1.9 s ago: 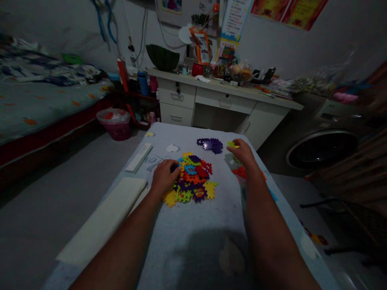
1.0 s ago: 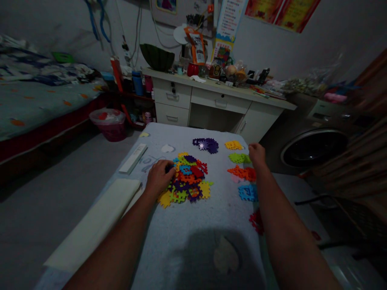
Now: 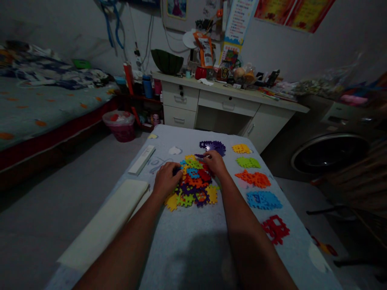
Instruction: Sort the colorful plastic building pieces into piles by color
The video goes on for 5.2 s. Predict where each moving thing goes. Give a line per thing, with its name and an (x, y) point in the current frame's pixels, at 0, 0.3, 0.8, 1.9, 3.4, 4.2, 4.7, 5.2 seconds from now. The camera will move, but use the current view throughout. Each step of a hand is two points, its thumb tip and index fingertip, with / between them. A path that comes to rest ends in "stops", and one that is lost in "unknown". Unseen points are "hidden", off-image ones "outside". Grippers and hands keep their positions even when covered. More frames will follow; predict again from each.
round purple gear piece: (200, 156) (213, 151) stops
solid red plastic piece: (204, 175) (204, 175) (204, 175) (203, 173) (287, 230) (286, 233) (286, 233) hidden
red openwork plastic piece: (209, 170) (209, 170) (209, 170) (209, 170) (209, 170) (210, 167) (242, 188) (276, 235)
right hand: (205, 159)/(202, 157) (216, 153)/(216, 150) (217, 155)/(216, 152) (203, 179)/(204, 173) (275, 212)/(272, 203) (217, 173)/(214, 171) (250, 185)/(244, 187) (277, 224)/(272, 228)

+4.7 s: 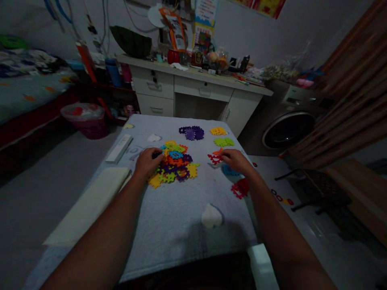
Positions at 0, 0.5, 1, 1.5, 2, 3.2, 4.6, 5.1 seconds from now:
red openwork plastic piece: (214, 159) (238, 186) (238, 182) (238, 182) (238, 182) (238, 182) hidden hidden
purple plastic piece: (187, 159) (187, 159) (187, 159) (188, 158) (190, 155) (186, 135) (190, 133) (190, 133)
blue gear piece: (175, 155) (175, 155) (175, 155) (175, 155) (175, 155) (175, 155) (226, 165) (225, 166)
right hand: (222, 157)/(218, 160) (242, 182)/(239, 186) (228, 176)/(226, 176) (193, 161)/(187, 155) (191, 162)/(187, 155) (184, 137)/(183, 136) (231, 161)/(227, 161) (229, 161)/(224, 161)

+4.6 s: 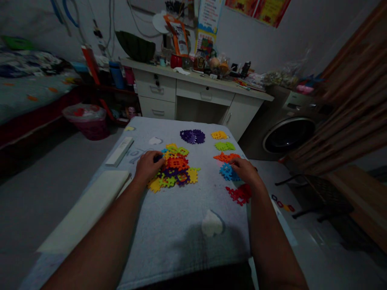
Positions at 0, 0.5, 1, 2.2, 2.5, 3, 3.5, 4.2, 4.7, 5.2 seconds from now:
yellow square piece: (193, 175) (193, 175) (193, 175) (217, 141) (216, 134) stops
lime green window piece: (183, 151) (183, 151) (183, 151) (183, 151) (183, 151) (183, 151) (183, 151) (191, 145) (218, 143) (217, 144)
right hand: (233, 166)/(228, 166) (231, 166)/(225, 165) (196, 178)/(193, 168) (217, 146)/(217, 141) (217, 138)/(217, 135) (217, 136)/(216, 132) (196, 146)/(194, 144) (194, 146)/(193, 147) (221, 144)/(220, 140) (222, 146)/(220, 142)

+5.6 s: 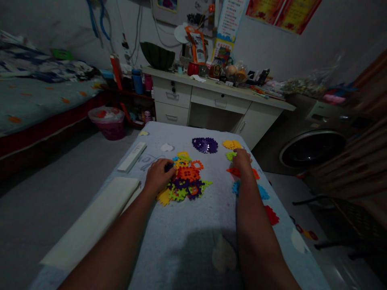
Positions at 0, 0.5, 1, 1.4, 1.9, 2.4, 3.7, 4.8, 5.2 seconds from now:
orange ring piece: (197, 165) (197, 165) (197, 166) (214, 162) (235, 169) stops
orange gear piece: (189, 173) (189, 173) (189, 173) (189, 173) (189, 173) (189, 173) (200, 162) (237, 170) (249, 173)
right hand: (238, 158)/(234, 151) (234, 159)/(228, 155) (199, 169)/(195, 166) (218, 159)/(215, 162) (240, 168)/(234, 166) (237, 163)/(232, 159) (200, 161)/(202, 167) unknown

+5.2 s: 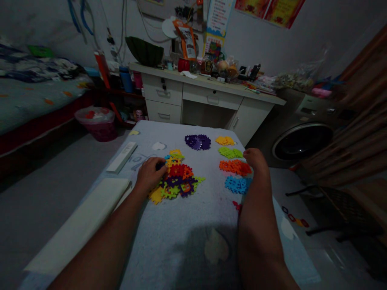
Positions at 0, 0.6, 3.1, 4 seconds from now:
right hand: (243, 155)/(241, 155) (183, 162)/(179, 158) (239, 145)/(236, 145) (182, 157)/(176, 154)

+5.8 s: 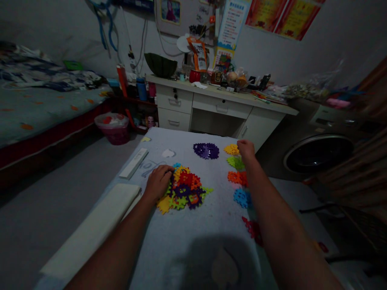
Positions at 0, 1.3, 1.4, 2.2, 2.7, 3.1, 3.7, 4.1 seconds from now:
red gear piece: (187, 179) (195, 168) (201, 168) (271, 228) (271, 230) (271, 230) (271, 230) hidden
yellow ring gear piece: (181, 172) (181, 172) (181, 172) (181, 172) (181, 172) (181, 172) (186, 167) (213, 155)
right hand: (235, 144)/(233, 143) (199, 166)/(197, 168) (205, 165)/(203, 166) (268, 221)/(267, 218) (260, 211)/(259, 213) (198, 184)/(196, 182) (189, 169)/(188, 169) (215, 155)/(216, 151)

